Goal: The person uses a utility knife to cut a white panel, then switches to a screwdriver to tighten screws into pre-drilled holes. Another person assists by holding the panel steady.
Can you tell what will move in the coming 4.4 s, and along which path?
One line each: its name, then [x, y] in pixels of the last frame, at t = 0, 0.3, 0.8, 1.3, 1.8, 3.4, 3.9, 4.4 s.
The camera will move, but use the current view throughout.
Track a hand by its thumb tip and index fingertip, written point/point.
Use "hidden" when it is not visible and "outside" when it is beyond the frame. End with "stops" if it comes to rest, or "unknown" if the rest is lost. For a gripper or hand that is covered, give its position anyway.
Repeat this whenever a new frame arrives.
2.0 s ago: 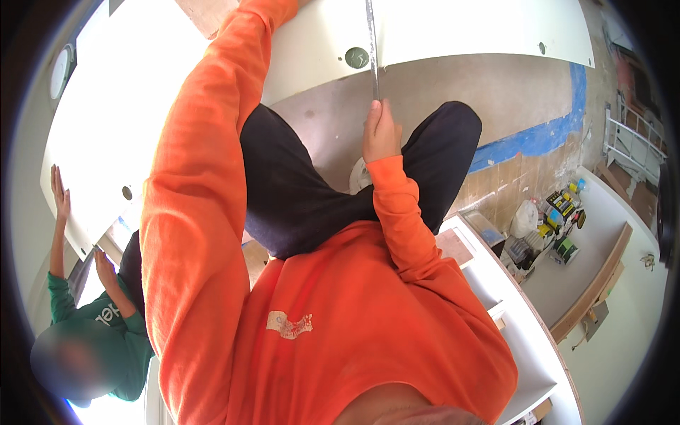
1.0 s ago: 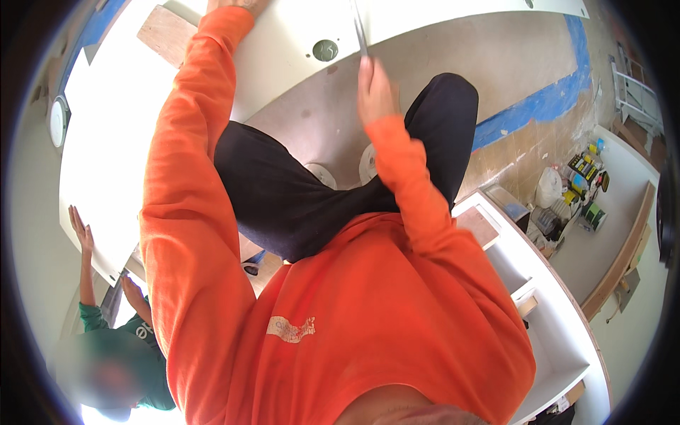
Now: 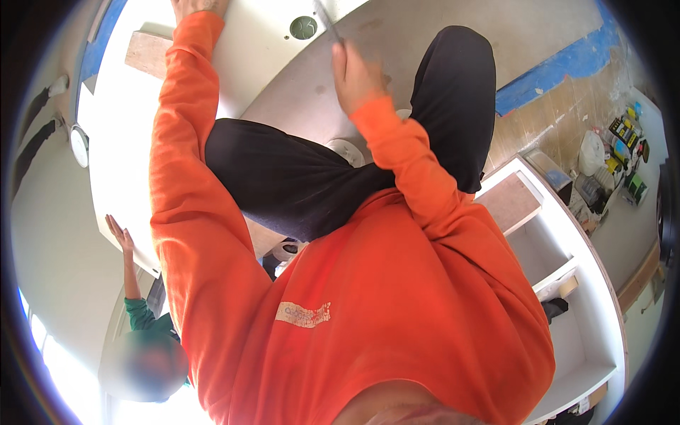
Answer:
long metal file with black and yellow handle: [327, 21] [337, 14] [326, 28] [324, 31] [335, 16] [340, 23] [349, 29] [360, 0]
right hand: [328, 55]/[340, 63] [336, 40]/[348, 51] [337, 52]/[348, 62] [334, 65]/[345, 73] [347, 51]/[359, 60] [350, 54]/[361, 68] [355, 54]/[365, 69] [364, 34]/[374, 48]

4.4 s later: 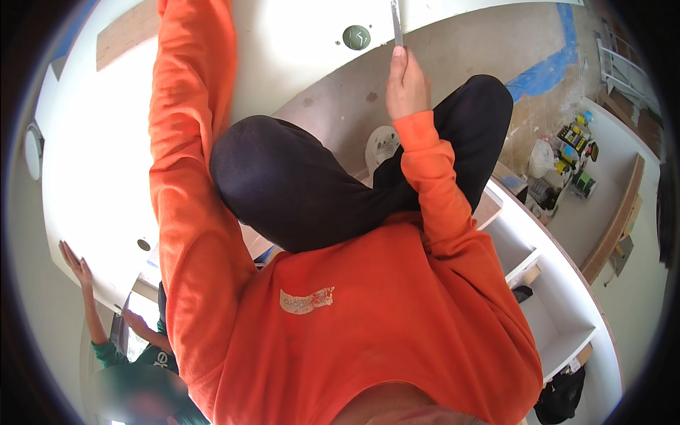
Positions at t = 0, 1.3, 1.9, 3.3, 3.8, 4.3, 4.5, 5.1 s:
long metal file with black and yellow handle: [396, 21] [343, 51] [386, 13] [391, 16] [376, 43] [422, 11] [388, 42] [436, 11]
right hand: [396, 55]/[394, 69] [348, 91]/[348, 99] [382, 44]/[382, 59] [388, 44]/[384, 58] [390, 72]/[388, 84] [411, 43]/[409, 57] [392, 74]/[390, 82] [419, 53]/[411, 63]

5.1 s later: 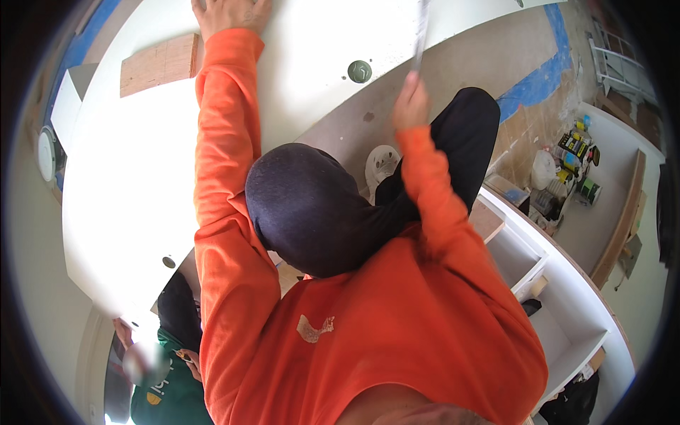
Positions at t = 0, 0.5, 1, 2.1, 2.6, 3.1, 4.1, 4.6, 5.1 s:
long metal file with black and yellow handle: [421, 40] [423, 39] [475, 90] [537, 62] [536, 128] [417, 262] [338, 267] [328, 251] [343, 250]
hammer with orange handle: hidden hidden hidden [330, 319] [330, 319] [329, 326] [353, 294] [399, 261] hidden
right hand: [408, 82]/[402, 92] [410, 78]/[405, 87] [479, 80]/[469, 93] [514, 82]/[500, 99] [497, 151]/[487, 166] [465, 284]/[480, 279] [385, 276]/[401, 267] [381, 262]/[399, 251] [395, 279]/[413, 276]

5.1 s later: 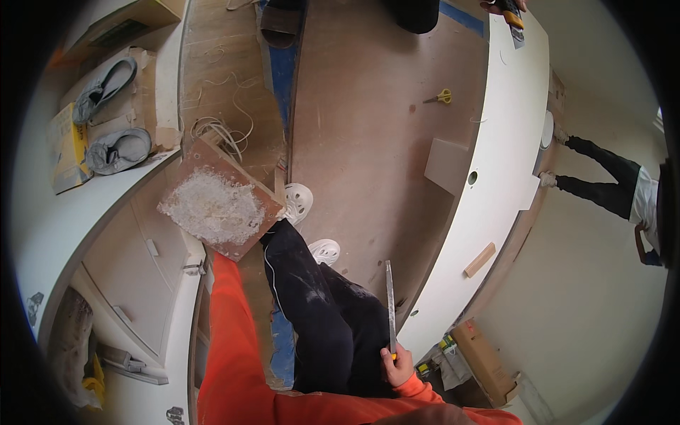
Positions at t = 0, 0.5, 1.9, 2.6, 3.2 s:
long metal file with black and yellow handle: [391, 314] [385, 315] [374, 208] [390, 211] [400, 268]
left hand: [206, 224]/[213, 218] [213, 231]/[210, 229] [408, 165]/[405, 159] [421, 182]/[421, 179] [500, 244]/[523, 259]
right hand: [383, 348]/[385, 357] [379, 349]/[380, 356] [371, 234]/[368, 241] [381, 230]/[374, 241] [388, 289]/[372, 292]

